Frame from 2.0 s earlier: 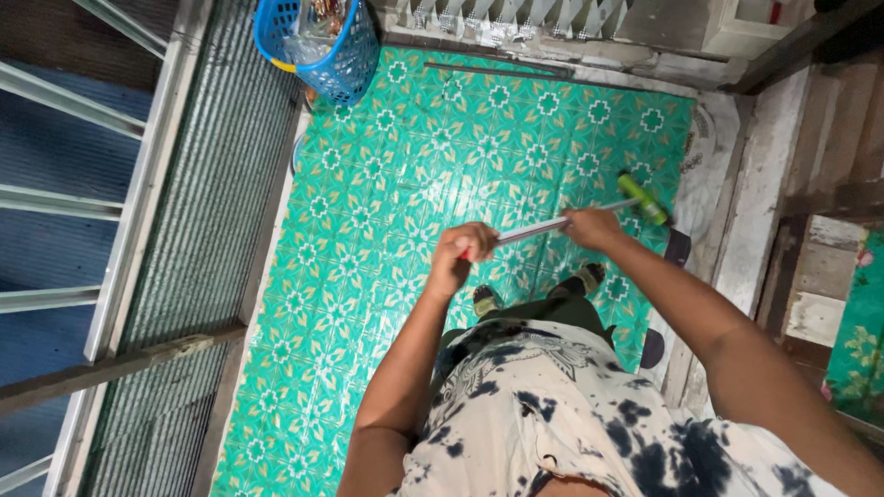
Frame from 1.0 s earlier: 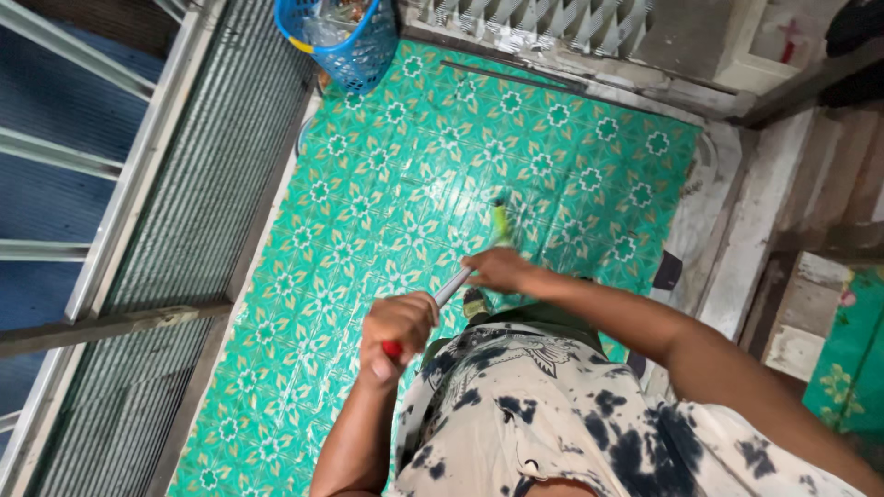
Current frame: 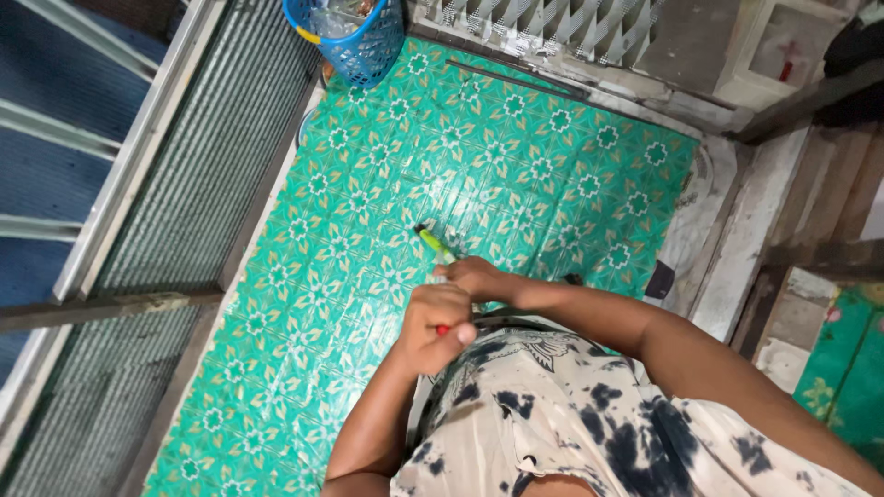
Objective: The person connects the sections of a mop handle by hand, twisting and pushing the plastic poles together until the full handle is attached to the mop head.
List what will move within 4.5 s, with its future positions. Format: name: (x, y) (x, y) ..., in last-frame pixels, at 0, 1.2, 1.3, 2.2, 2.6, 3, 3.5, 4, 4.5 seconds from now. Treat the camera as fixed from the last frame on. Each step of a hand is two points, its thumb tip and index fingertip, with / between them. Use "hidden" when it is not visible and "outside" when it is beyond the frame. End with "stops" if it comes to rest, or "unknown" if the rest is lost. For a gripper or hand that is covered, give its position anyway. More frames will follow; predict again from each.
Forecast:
broom with green head and white handle: (447, 258) (504, 247) (495, 260) (424, 260) (299, 334) (358, 302) (400, 306) (322, 411) (338, 368)
left hand: (473, 330)/(444, 335) (546, 272)/(533, 298) (591, 286)/(570, 306) (408, 286)/(414, 304) (241, 419)/(302, 409) (225, 404)/(294, 400) (314, 360)/(360, 378) outside/(343, 477) (204, 445)/(253, 460)
right hand: (448, 299)/(448, 293) (493, 276)/(488, 275) (501, 293)/(481, 291) (434, 259)/(428, 248) (344, 350)/(343, 348) (392, 285)/(389, 280) (418, 298)/(408, 283) (381, 379)/(369, 377) (370, 347)/(375, 331)

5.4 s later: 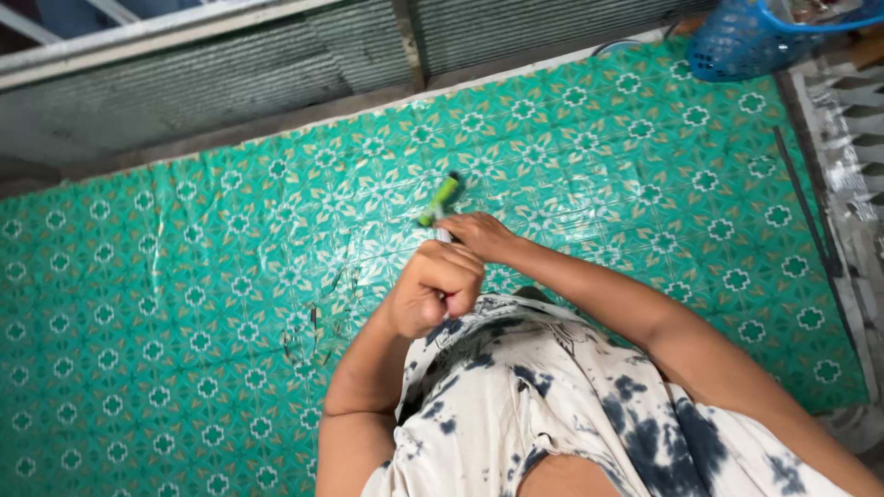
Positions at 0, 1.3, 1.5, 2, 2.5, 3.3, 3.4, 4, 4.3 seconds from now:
broom with green head and white handle: (442, 231) (375, 223) (348, 219) (497, 334) (528, 400) (308, 266) (284, 255) (468, 355) (511, 380)
left hand: (424, 307)/(433, 305) (317, 235)/(323, 251) (297, 280)/(296, 284) (430, 309)/(435, 331) (505, 380)/(479, 401) (212, 303)/(238, 315) (189, 318)/(219, 325) (390, 298)/(382, 340) (465, 340)/(446, 374)
right hand: (445, 245)/(439, 228) (385, 234)/(385, 221) (369, 230)/(367, 216) (503, 337)/(515, 331) (527, 395)/(539, 389) (327, 264)/(333, 252) (312, 255)/(316, 240) (484, 355)/(497, 345) (517, 379)/(531, 375)

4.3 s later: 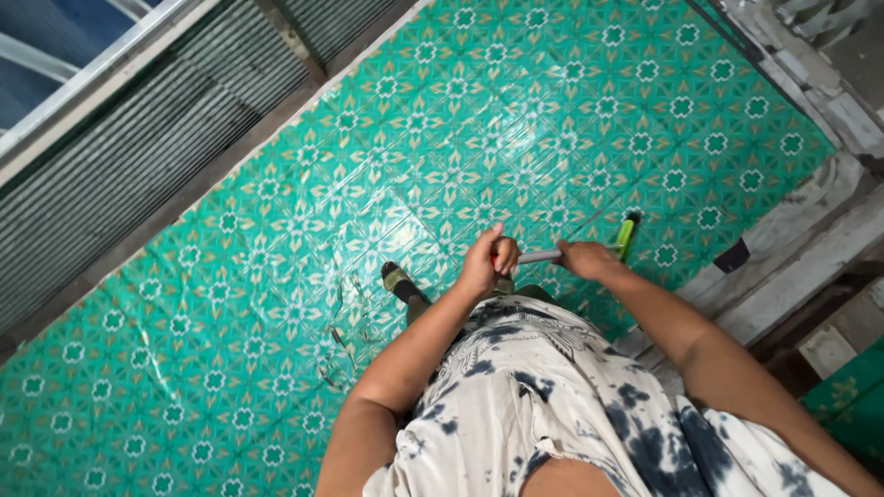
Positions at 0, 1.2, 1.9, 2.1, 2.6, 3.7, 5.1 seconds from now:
broom with green head and white handle: (550, 254) (294, 203) (490, 146) (432, 161) (274, 172) (399, 163) (398, 190)
left hand: (494, 225)/(492, 267) (185, 248)/(218, 266) (448, 139)/(446, 170) (379, 153)/(386, 184) (297, 179)/(279, 209) (354, 140)/(360, 177) (334, 178)/(337, 212)
right hand: (552, 262)/(562, 253) (340, 208)/(335, 195) (503, 159)/(505, 150) (446, 176)/(449, 166) (297, 179)/(285, 173) (415, 180)/(417, 171) (421, 204)/(423, 192)

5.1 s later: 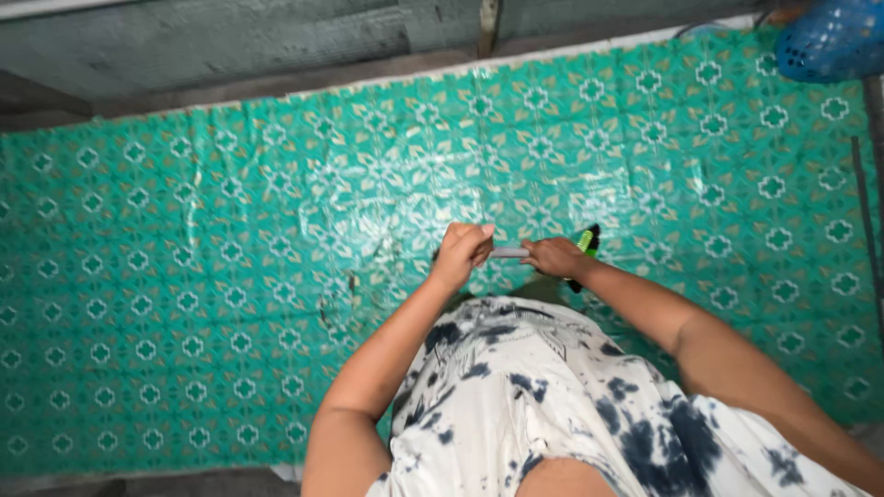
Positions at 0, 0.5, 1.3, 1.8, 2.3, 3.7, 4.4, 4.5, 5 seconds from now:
broom with green head and white handle: (519, 253) (379, 205) (502, 427) (367, 335) (194, 243) (197, 208) (219, 386) (230, 412) (186, 378)
left hand: (487, 230)/(468, 259) (372, 270)/(353, 284) (471, 421)/(439, 425) (304, 349)/(287, 366) (80, 334)/(79, 327) (78, 262)/(82, 261) (88, 334)/(86, 343) (128, 351)/(116, 359) (98, 343)/(78, 349)
right hand: (522, 263)/(530, 251) (397, 203)/(394, 192) (510, 413)/(521, 409) (388, 323)/(401, 315) (249, 234)/(251, 217) (255, 206)/(260, 193) (274, 374)/(292, 371) (274, 401)/(293, 400) (231, 370)/(250, 366)

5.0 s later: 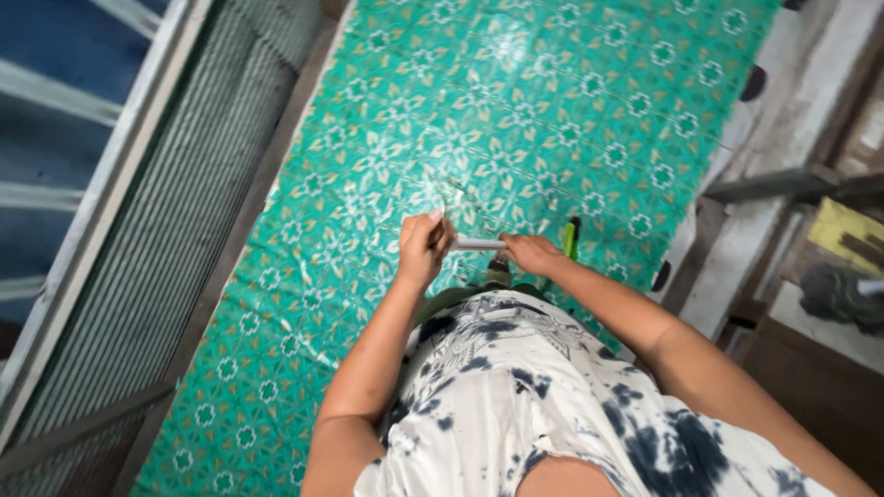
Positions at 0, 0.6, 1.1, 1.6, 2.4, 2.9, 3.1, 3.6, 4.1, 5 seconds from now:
broom with green head and white handle: (495, 244) (255, 242) (432, 275) (424, 321) (354, 363) (354, 373) (287, 358) (141, 397) (332, 470) (154, 447)
left hand: (433, 211)/(425, 247) (145, 313)/(180, 330) (330, 226)/(320, 256) (367, 308)/(351, 333) (200, 433)/(224, 443) (287, 353)/(274, 376) (180, 352)/(169, 376) outside (190, 463)/(197, 484) outside
right hand: (500, 253)/(505, 241) (300, 233)/(296, 221) (457, 280)/(468, 271) (439, 320)/(445, 306) (392, 340)/(397, 320) (375, 370)/(389, 355) (322, 350)/(333, 338) (205, 352)/(200, 338) (368, 442)/(382, 429) (227, 405)/(234, 391)

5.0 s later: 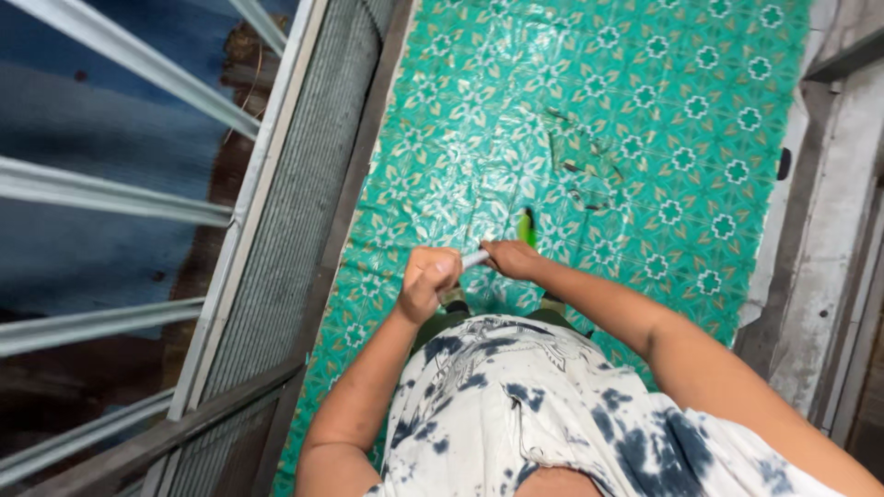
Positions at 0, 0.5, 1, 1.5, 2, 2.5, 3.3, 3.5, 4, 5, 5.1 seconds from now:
broom with green head and white handle: (479, 257) (412, 257) (619, 336) (584, 360) (416, 330) (433, 393) (597, 431) (550, 405) (437, 309) (630, 295) (630, 285)
left hand: (444, 265)/(439, 290) (446, 375)/(419, 354) (557, 280)/(544, 313) (547, 326)/(527, 357) (373, 416)/(370, 418) outside (573, 444)/(555, 462) (542, 474)/(516, 467) (453, 423)/(430, 404) (623, 281)/(597, 308) (635, 274)/(616, 303)
right hand: (483, 262)/(483, 251) (418, 252)/(412, 238) (613, 340)/(618, 328) (579, 356)/(583, 348) (430, 315)/(430, 301) (438, 359)/(436, 341) (584, 412)/(586, 399) (532, 379)/(538, 366) (438, 296)/(436, 282) (624, 300)/(628, 291) (621, 292)/(623, 284)

